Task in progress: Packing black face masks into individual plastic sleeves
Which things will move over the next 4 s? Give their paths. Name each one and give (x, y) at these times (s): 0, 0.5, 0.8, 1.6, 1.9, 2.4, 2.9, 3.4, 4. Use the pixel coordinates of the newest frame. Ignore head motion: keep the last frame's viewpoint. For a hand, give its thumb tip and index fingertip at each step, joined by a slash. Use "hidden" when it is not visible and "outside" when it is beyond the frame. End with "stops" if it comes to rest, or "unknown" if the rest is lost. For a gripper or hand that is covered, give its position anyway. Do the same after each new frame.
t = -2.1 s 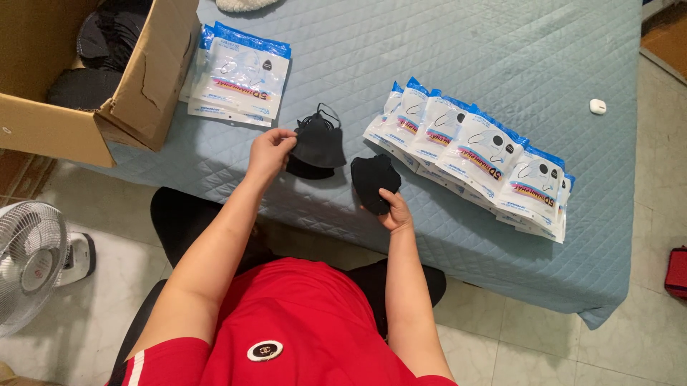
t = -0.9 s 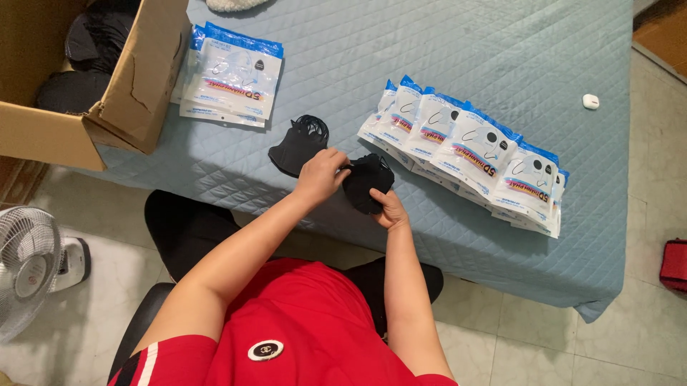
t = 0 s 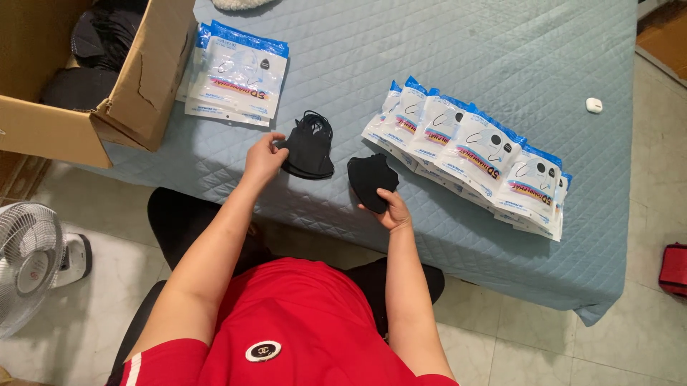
left hand: (286, 152)/(283, 139) (345, 163)/(339, 145) (352, 172)/(350, 163) (301, 141)/(299, 134) (283, 150)/(280, 141) (338, 164)/(337, 156) (335, 166)/(336, 160) (287, 151)/(285, 141) (339, 166)/(337, 147)

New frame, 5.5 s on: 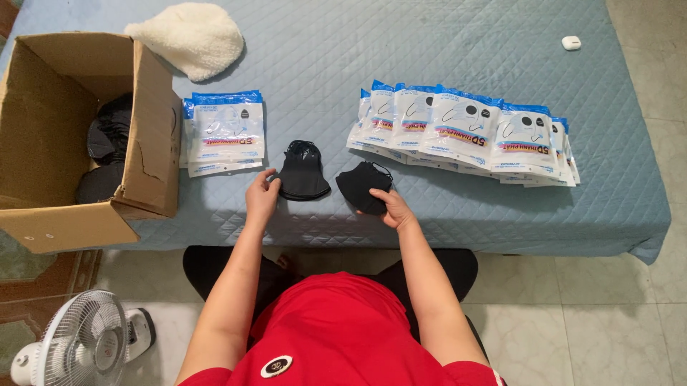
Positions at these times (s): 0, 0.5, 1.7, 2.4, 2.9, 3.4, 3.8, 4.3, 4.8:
left hand: (277, 181)/(275, 172) (325, 186)/(318, 170) (279, 183)/(276, 176) (316, 185)/(312, 173) (329, 190)/(325, 180) (293, 174)/(291, 169) (275, 184)/(274, 175) (277, 184)/(268, 172) (329, 195)/(325, 183)
right hand: (368, 191)/(365, 180) (359, 196)/(360, 180) (365, 194)/(364, 182) (361, 200)/(360, 184) (357, 201)/(357, 187) (365, 191)/(362, 184) (370, 191)/(364, 182) (365, 194)/(363, 184) (359, 197)/(360, 185)

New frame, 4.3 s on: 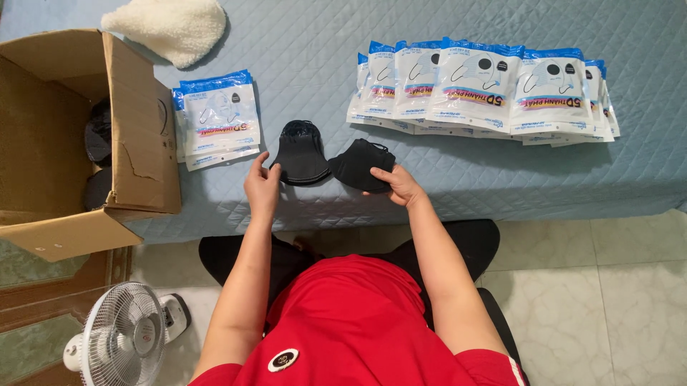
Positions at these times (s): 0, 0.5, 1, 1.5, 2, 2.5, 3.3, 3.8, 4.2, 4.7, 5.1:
left hand: (277, 167)/(267, 155) (331, 174)/(326, 162) (303, 161)/(302, 155) (276, 165)/(275, 159) (310, 163)/(303, 152) (328, 175)/(325, 160) (276, 168)/(271, 157) (333, 171)/(325, 158) (318, 167)/(319, 161) (273, 166)/(271, 158) (278, 162)/(270, 152)

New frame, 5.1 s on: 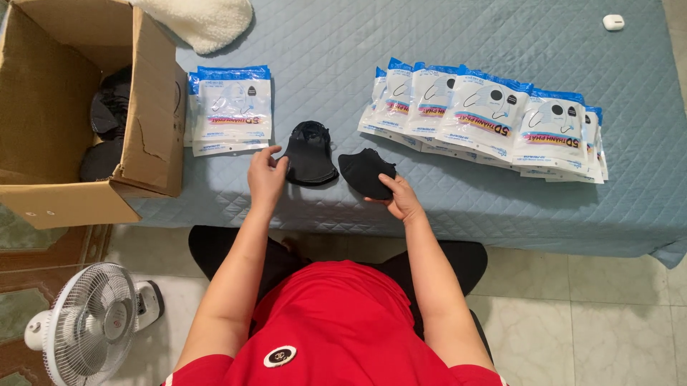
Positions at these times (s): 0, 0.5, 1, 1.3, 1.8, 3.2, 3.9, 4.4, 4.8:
left hand: (287, 161)/(281, 150) (333, 174)/(332, 168) (278, 160)/(276, 154) (301, 161)/(297, 152) (332, 173)/(331, 167) (329, 168)/(330, 163) (301, 162)/(295, 150) (298, 149)/(298, 142) (283, 160)/(274, 150)

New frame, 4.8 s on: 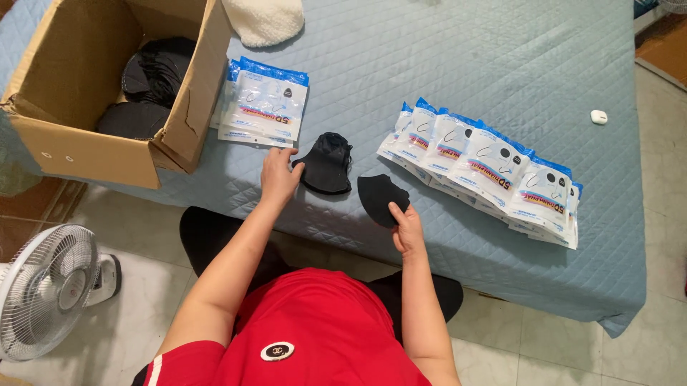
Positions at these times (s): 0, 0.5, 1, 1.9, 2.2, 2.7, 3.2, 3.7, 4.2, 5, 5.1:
bunch of black face masks: (382, 199) (374, 197) (326, 170) hidden hidden hidden hidden hidden hidden hidden hidden
stack of black face masks: (325, 165) (325, 165) (325, 165) (312, 203) (304, 199) (288, 182) (287, 183) (306, 207) (321, 217) (318, 224) (321, 218)
white and blue plastic sleeve: (266, 102) (266, 102) (266, 102) (266, 102) (266, 102) (265, 107) (307, 117) (336, 170) (351, 179) (359, 189) (358, 192)
left hand: (304, 165)/(298, 154) (321, 160)/(323, 152) (302, 149)/(304, 158) (328, 213)/(329, 170) (312, 204)/(309, 179) (301, 182)/(295, 166) (295, 182)/(287, 160) (313, 207)/(312, 180) (329, 198)/(313, 179) (320, 198)/(318, 194) (321, 205)/(319, 197)
right hand: (388, 202)/(391, 195) (382, 195)/(379, 195) (334, 173)/(347, 164) (321, 197)/(327, 195) (304, 188)/(309, 179) (273, 143)/(276, 131) (311, 146)/(317, 143) (333, 196)/(329, 184) (334, 207)/(341, 212) (330, 214)/(336, 223) (335, 211)/(341, 221)

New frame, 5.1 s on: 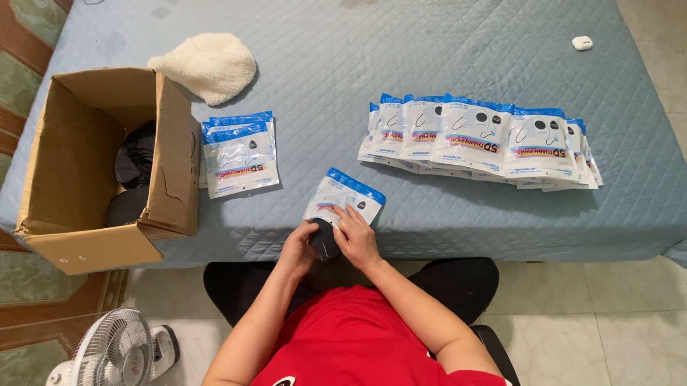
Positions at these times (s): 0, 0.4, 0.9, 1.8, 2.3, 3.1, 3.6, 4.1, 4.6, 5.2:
white and blue plastic sleeve: (345, 203) (325, 210) (328, 209) (395, 181) (507, 134) (465, 125) (465, 125) hidden hidden hidden
bunch of black face masks: (136, 155) (136, 155) (136, 155) (136, 155) (136, 155) (136, 155) (136, 155) (135, 140) (140, 139) (104, 119)
left hand: (320, 225)/(318, 217) (319, 220)/(318, 215) (305, 242)/(306, 242) (330, 235)/(330, 224) (308, 237)/(309, 228) (104, 172)/(104, 157) (153, 197)/(161, 178) (167, 155)/(172, 136) (193, 157)/(203, 131) (149, 122)/(154, 115)
right hand: (331, 227)/(340, 234) (314, 245)/(324, 246) (338, 239)/(343, 236) (407, 203)/(410, 196) (529, 152)/(510, 168) (296, 240)/(279, 192) (307, 237)/(292, 193) stops

